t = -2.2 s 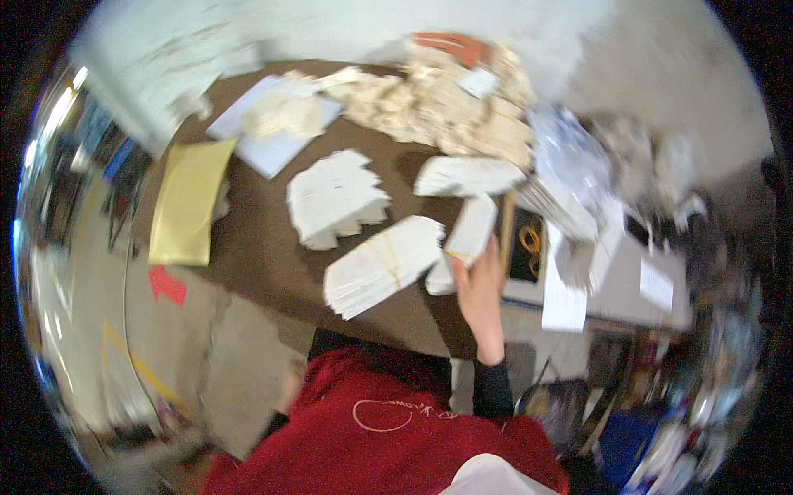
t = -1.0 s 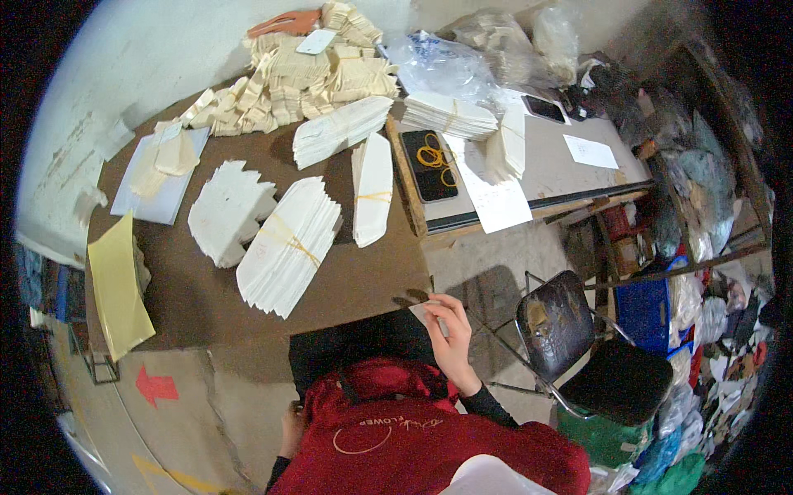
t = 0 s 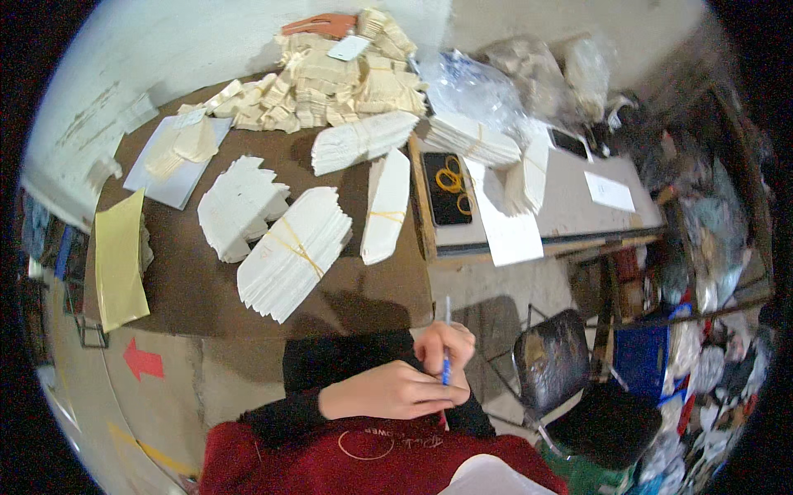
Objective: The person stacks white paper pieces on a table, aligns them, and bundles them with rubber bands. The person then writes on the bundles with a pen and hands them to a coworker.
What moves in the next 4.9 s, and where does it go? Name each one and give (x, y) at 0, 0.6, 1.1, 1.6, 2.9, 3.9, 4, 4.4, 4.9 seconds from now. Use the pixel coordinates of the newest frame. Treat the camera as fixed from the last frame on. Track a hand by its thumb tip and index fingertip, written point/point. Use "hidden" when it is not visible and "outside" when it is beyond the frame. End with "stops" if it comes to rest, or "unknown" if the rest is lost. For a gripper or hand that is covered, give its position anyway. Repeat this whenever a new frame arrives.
blue ballpoint pen: (446, 353) (551, 346) (594, 286) (583, 201) (590, 203) (595, 215) stops
banded white paper bundle: (529, 173) (529, 173) (560, 217) (552, 213) stops
left hand: (445, 409)/(468, 392) (550, 204)/(522, 160) (538, 223)/(547, 192) (543, 223)/(542, 192) stops
right hand: (413, 342)/(426, 350) (544, 310)/(551, 317) (570, 244)/(581, 262) (542, 194)/(559, 204) (552, 197)/(567, 206) (558, 199)/(573, 212) stops

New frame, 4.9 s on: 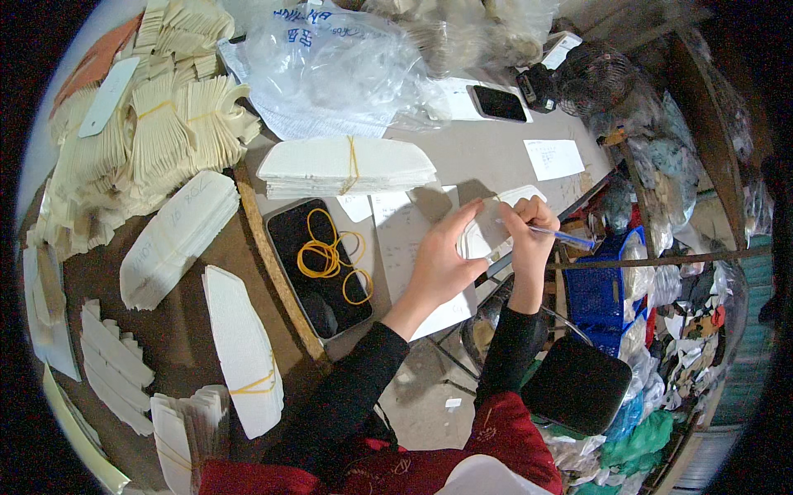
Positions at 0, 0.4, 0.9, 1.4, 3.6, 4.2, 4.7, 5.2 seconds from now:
blue ballpoint pen: (558, 235) (561, 236) (561, 237) (574, 219) (582, 215) (550, 307) (507, 388) (179, 480)
banded white paper bundle: (493, 224) (496, 224) (496, 224) (500, 225) (499, 227) (496, 205) (489, 209) (489, 209)
thick banded white paper bundle: (188, 436) (188, 436) (188, 436) (188, 436) (188, 436) (188, 436) (188, 436) (204, 453)
left hand: (481, 257)/(478, 202) (481, 258)/(480, 205) (480, 258)/(478, 204) (479, 258)/(479, 203) (481, 263)/(479, 206) (512, 275)/(516, 219) outside/(197, 492) (199, 490)/(178, 385)
right hand: (506, 209)/(529, 228) (508, 212)/(533, 231) (513, 208)/(537, 228) (531, 190)/(549, 214) (545, 191)/(557, 208) (554, 322)/(552, 317) (490, 346)/(488, 349) (168, 480)/(181, 484)

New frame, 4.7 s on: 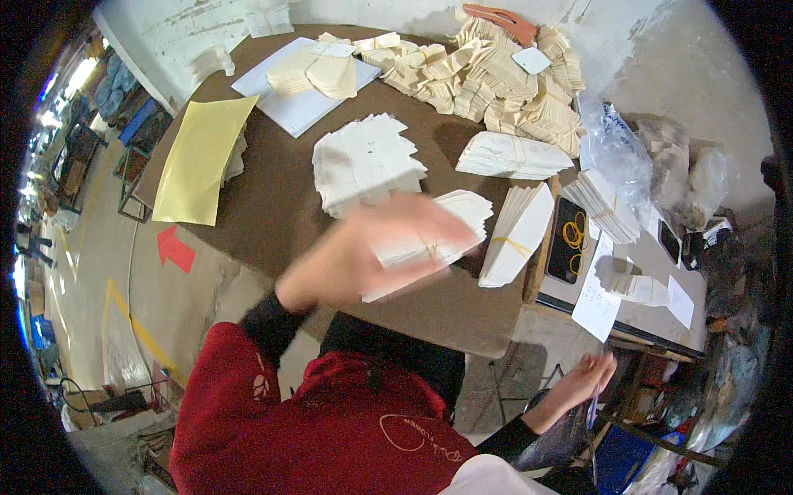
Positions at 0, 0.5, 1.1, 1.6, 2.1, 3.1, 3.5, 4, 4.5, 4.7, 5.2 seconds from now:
blue ballpoint pen: (593, 398) (456, 226) (429, 265) (383, 242) (543, 297) (614, 341) (586, 298) (571, 332) (448, 269) (410, 219) (409, 225)
banded white paper bundle: (637, 288) (637, 288) (637, 288) (637, 288) (637, 288) (646, 308) stops
thick banded white paper bundle: (428, 245) (399, 262) (444, 233) (428, 237) (413, 243) (415, 244) (413, 243) (410, 248) (374, 267) (400, 253) (386, 260)
left hand: (442, 270)/(461, 244) (347, 278)/(448, 211) (332, 259)/(435, 215) (335, 249)/(424, 201) (333, 262)/(429, 204) (342, 269)/(436, 200) (331, 266)/(427, 202) (328, 268)/(416, 200) (318, 260)/(395, 205) (309, 254)/(372, 203) (317, 252)/(362, 224)
right hand: (607, 355)/(603, 359) (378, 233)/(420, 238) (356, 246)/(386, 247) (345, 231)/(359, 228) (557, 252)/(599, 244) (627, 323)/(656, 328) (601, 288)/(612, 275) (587, 298)/(596, 284) (410, 206)/(432, 201) (375, 200)/(386, 205) (379, 202)/(386, 206)

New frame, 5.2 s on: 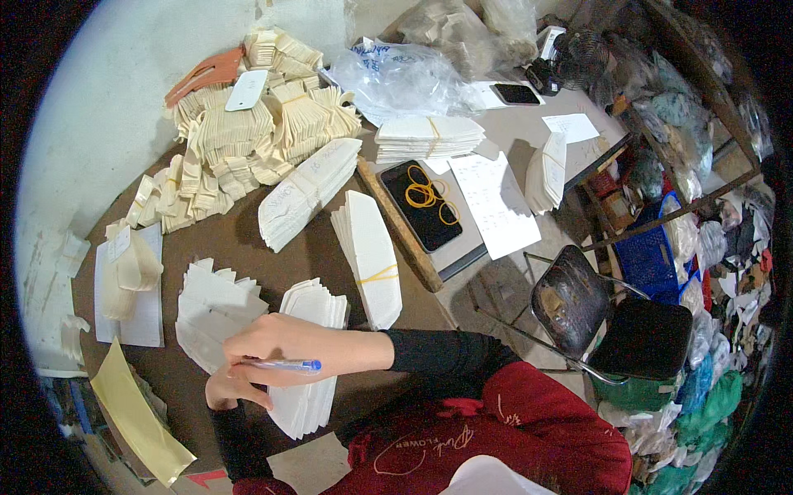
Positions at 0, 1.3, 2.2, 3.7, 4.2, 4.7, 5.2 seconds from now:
blue ballpoint pen: (280, 364) (304, 353) (311, 363) (321, 347) (327, 346) (299, 370) (290, 373)
thick banded white paper bundle: (306, 371) (310, 364) (308, 368) (311, 370) (311, 368) (318, 335) (315, 329)
left hand: (262, 415)/(265, 363) (299, 417)/(311, 336) (299, 414)/(314, 328) (296, 418)/(313, 331) (297, 419)/(313, 332) (265, 439)/(292, 402) (267, 438)/(290, 384)
right hand: (244, 375)/(252, 369) (272, 386)/(299, 364) (283, 396)/(302, 385) (283, 379)/(307, 371) (285, 369)/(308, 365) (278, 382)/(284, 377) (276, 382)/(283, 376)

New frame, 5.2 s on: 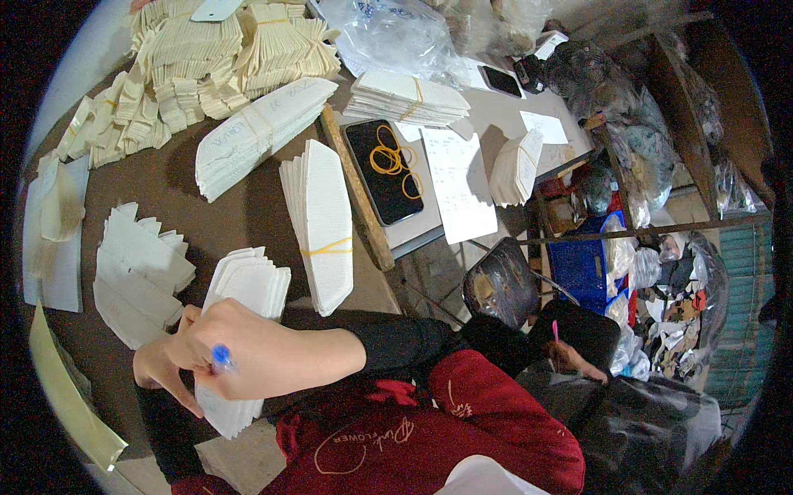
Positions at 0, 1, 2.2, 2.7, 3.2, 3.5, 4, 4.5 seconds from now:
blue ballpoint pen: (222, 360) (303, 258) (327, 249) (331, 230) (331, 231) (332, 238) (344, 234) (346, 220)
thick banded white paper bundle: (245, 297) (249, 339) stops
left hand: (197, 426)/(217, 363) (217, 419)/(235, 319) stops
right hand: (206, 370)/(214, 364) (222, 288)/(263, 288) (243, 260)/(279, 263) (244, 250)/(288, 252) (247, 254)/(288, 256) (250, 249)/(287, 256) (260, 245)/(292, 251) (263, 234)/(295, 240)

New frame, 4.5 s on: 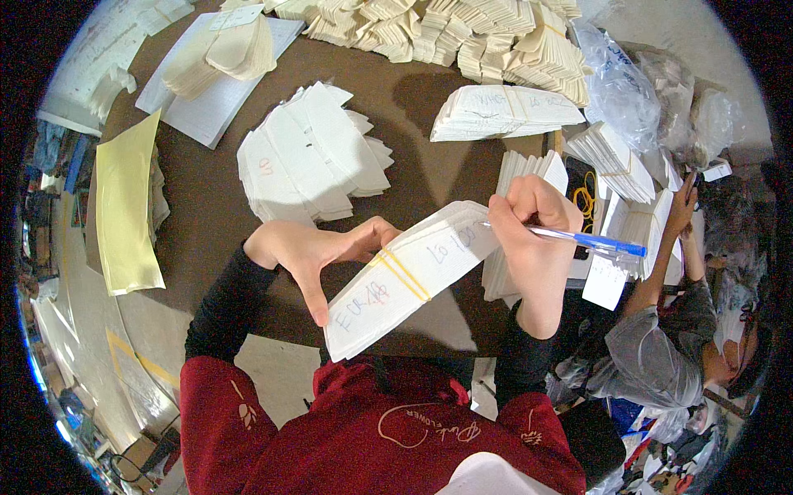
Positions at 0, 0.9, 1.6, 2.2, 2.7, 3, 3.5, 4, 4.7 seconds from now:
blue ballpoint pen: (575, 238) (568, 375) (497, 270) (526, 283) (613, 320) (591, 354) (626, 329) (583, 338) (671, 348)
thick banded white paper bundle: (404, 278) (400, 271) (393, 265) stops
banded white paper bundle with blue writing: (506, 113) (506, 113) (507, 114) (530, 73) (689, 191) (656, 183) (668, 203) (664, 203) (681, 223)
left hand: (315, 333)/(402, 254) (372, 310)/(397, 201) (466, 126)/(470, 70) (511, 94)/(509, 36) (700, 212)/(687, 198) (665, 212)/(645, 175) (671, 224)/(662, 209) (682, 200)/(658, 183) (653, 243)/(678, 221)
right hand: (492, 203)/(527, 226) (552, 331)/(551, 341) (486, 290)/(514, 264) (515, 303)/(530, 279) (598, 331)/(611, 318) (578, 364)/(590, 353) (615, 338)/(624, 326) (577, 345)/(582, 334) (682, 306)/(670, 301)

